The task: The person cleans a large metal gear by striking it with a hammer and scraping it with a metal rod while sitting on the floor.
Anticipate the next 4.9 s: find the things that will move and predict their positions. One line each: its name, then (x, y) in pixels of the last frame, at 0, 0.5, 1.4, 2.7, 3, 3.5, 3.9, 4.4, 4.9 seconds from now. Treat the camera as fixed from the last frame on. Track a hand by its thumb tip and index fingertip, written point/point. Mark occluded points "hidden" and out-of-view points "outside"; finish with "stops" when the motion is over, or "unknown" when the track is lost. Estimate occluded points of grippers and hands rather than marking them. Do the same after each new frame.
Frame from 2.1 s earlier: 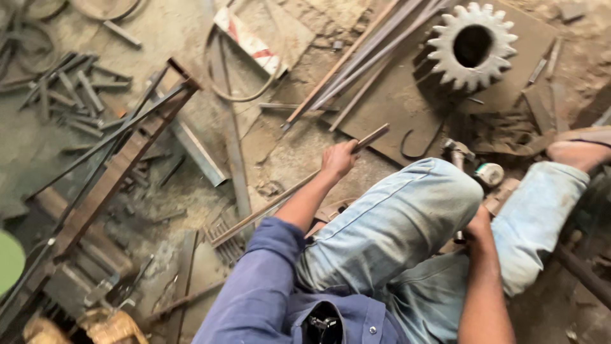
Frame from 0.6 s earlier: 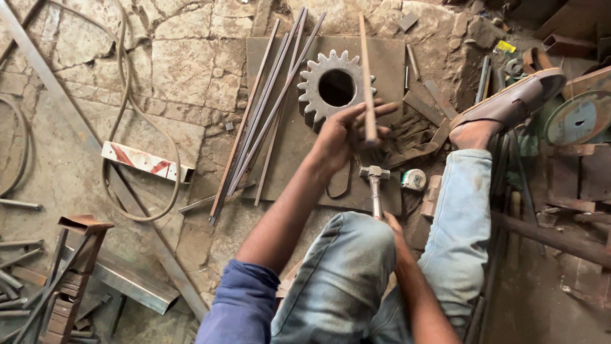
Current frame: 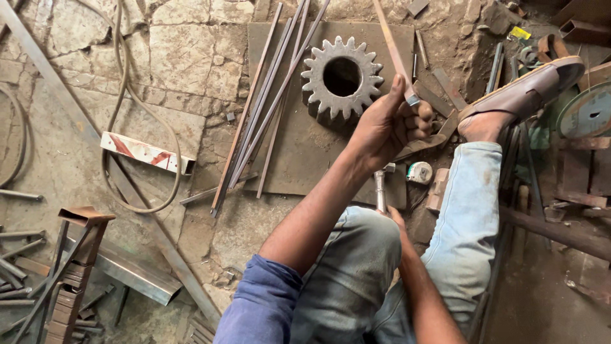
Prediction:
steel hammer: (380, 189) (381, 188) (381, 92) (384, 72) (426, 7) (376, 125) (375, 162) (369, 106) (373, 106)
thin square metal rod: (393, 50) (394, 44) (355, 69) (320, 146) (317, 146) (334, 116) (383, 65) (393, 54) (395, 54)
left hand: (394, 76)/(418, 99) (398, 65)/(414, 100) (322, 150)/(322, 160) (277, 225)/(274, 246) (274, 230)/(270, 241) (314, 185)/(314, 185) (376, 108)/(402, 107) (396, 80)/(418, 105) (397, 76)/(406, 124)
right hand: (379, 209)/(377, 206) (377, 207)/(371, 213) (387, 120)/(391, 118) (384, 91)/(382, 98) (409, 54)/(405, 57) (380, 155)/(385, 153) (373, 174)/(379, 157) (370, 186)/(377, 171) (377, 183)/(370, 193)

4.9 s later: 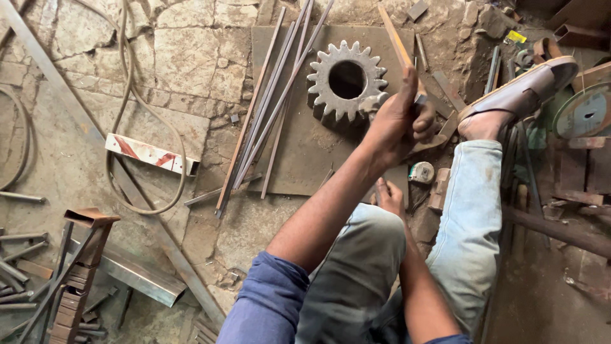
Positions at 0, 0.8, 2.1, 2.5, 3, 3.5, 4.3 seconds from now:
steel hammer: (375, 105) (382, 110) (496, 36) (392, 78) (443, 8) (387, 107) (523, 137)
thin square metal rod: (399, 50) (373, 62) (338, 129) (332, 127) (322, 124) (323, 117) outside
left hand: (401, 71)/(410, 117) (339, 143)/(334, 151) (301, 195)/(303, 202) (293, 199)/(295, 206) (290, 196)/(288, 198) (292, 191)/(292, 192) outside
right hand: (379, 180)/(373, 190) (397, 142)/(395, 148) (472, 100)/(449, 111) (403, 95)/(399, 116) (419, 64)/(415, 75) (390, 142)/(394, 149) (528, 162)/(501, 172)

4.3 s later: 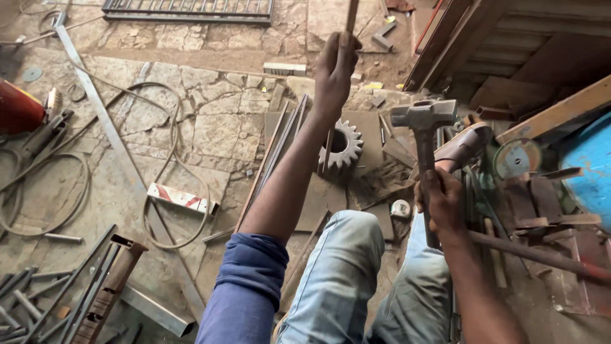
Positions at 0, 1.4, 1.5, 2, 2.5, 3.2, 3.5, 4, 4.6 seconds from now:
steel hammer: (426, 153) outside (502, 28) (380, 222) (364, 223) (366, 224) (367, 224) (364, 221) (388, 164)
thin square metal rod: (342, 67) (350, 58) (337, 53) (321, 96) (325, 137) (331, 100) (333, 101) (334, 99) (335, 150)
left hand: (346, 38)/(356, 48) (351, 51)/(351, 73) (336, 52)/(338, 78) (315, 165)/(312, 165) (328, 147)/(329, 158) (333, 114)/(350, 113) (335, 111)/(354, 122) (334, 107)/(350, 121) (306, 208)/(309, 213)
right hand: (431, 167)/(422, 179) (511, 25)/(519, 48) (493, 63)/(494, 86) (379, 219)/(374, 235) (364, 238)/(358, 239) (360, 241)/(354, 244) (360, 242)/(353, 246) (359, 244)/(351, 251) (386, 190)/(381, 197)

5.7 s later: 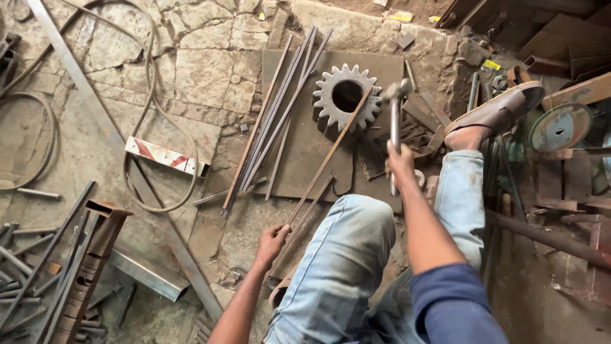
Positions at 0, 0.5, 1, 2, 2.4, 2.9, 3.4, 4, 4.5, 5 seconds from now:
steel hammer: (395, 124) (366, 183) (368, 188) (371, 187) (370, 189) (376, 185) (378, 202) (462, 112) (390, 134) (389, 157)
thin square metal rod: (328, 158) (281, 117) hidden hidden hidden hidden hidden hidden hidden hidden
thin rusty square metal rod: (304, 223) (304, 223) (299, 231) (364, 103) (384, 72) (382, 64) (360, 108) (364, 101) (356, 96) (398, 74)
left hand: (288, 227)/(290, 231) (264, 184)/(256, 173) (285, 254)/(284, 249) (361, 116)/(372, 124) (383, 101)/(404, 99) (381, 92)/(401, 94) (352, 149)/(357, 158) (321, 168)/(317, 173) (323, 163)/(325, 169) (396, 108)/(417, 106)
right hand: (389, 145)/(389, 153) (366, 227)/(369, 220) (362, 226)/(365, 209) (366, 226)/(366, 214) (371, 223)/(365, 216) (371, 224)/(362, 219) (377, 216)/(370, 219) (436, 156)/(422, 152) (391, 161)/(394, 171) (387, 168)/(390, 176)

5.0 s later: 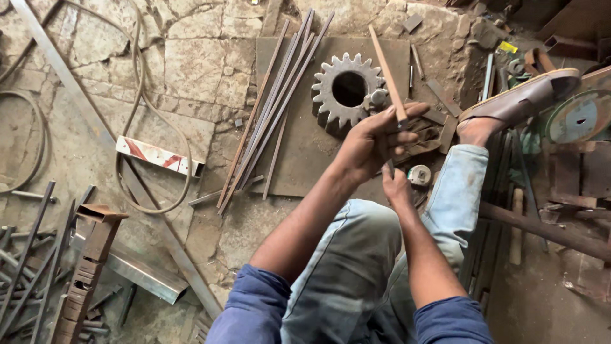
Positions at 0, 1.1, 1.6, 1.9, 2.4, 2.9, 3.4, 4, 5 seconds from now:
steel hammer: (386, 153) (375, 113) (413, 117) (453, 90) (472, 38) (393, 117) (379, 184) (365, 193) (406, 116)
thin rusty square metal rod: (387, 75) (397, 67) (356, 94) (337, 133) (328, 146) (327, 141) (375, 104) (377, 67) (347, 71)
left hand: (387, 109)/(410, 106) (396, 78)/(414, 114) (321, 165)/(319, 172) (296, 207)/(294, 213) (287, 221)/(288, 233) (290, 211)/(291, 226) (374, 133)/(384, 131) (379, 98)/(401, 105) (329, 132)/(333, 146)
right hand: (384, 165)/(387, 173) (377, 172)/(386, 170) (415, 159)/(403, 174) (424, 135)/(410, 137) (446, 84)/(430, 103) (384, 147)/(388, 160) (376, 213)/(376, 201) (364, 216)/(364, 212) (398, 162)/(391, 164)

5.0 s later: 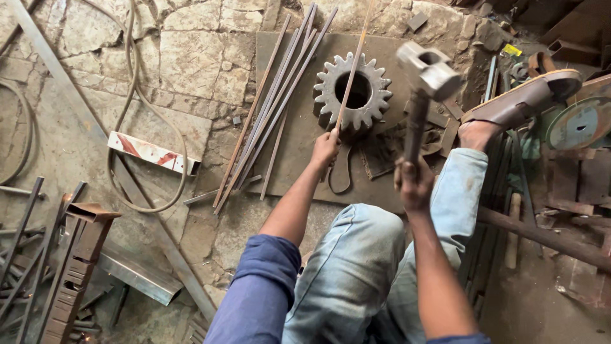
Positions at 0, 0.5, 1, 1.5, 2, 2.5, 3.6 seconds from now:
steel hammer: (417, 119) (407, 65) (397, 84) (371, 172) hidden hidden hidden
thin rusty square metal rod: (353, 69) (342, 103) (322, 146) (281, 115) stops
left hand: (334, 132)/(338, 146) (309, 184)/(309, 197) (281, 232)/(281, 245) (270, 218)/(259, 206) outside outside/(321, 341) (324, 343)/(322, 335)
right hand: (407, 166)/(399, 168) (408, 118)/(400, 131) (389, 122)/(387, 139) (396, 221)/(397, 230) (364, 330)/(352, 289) (379, 326)/(337, 297) (376, 303)/(340, 271)

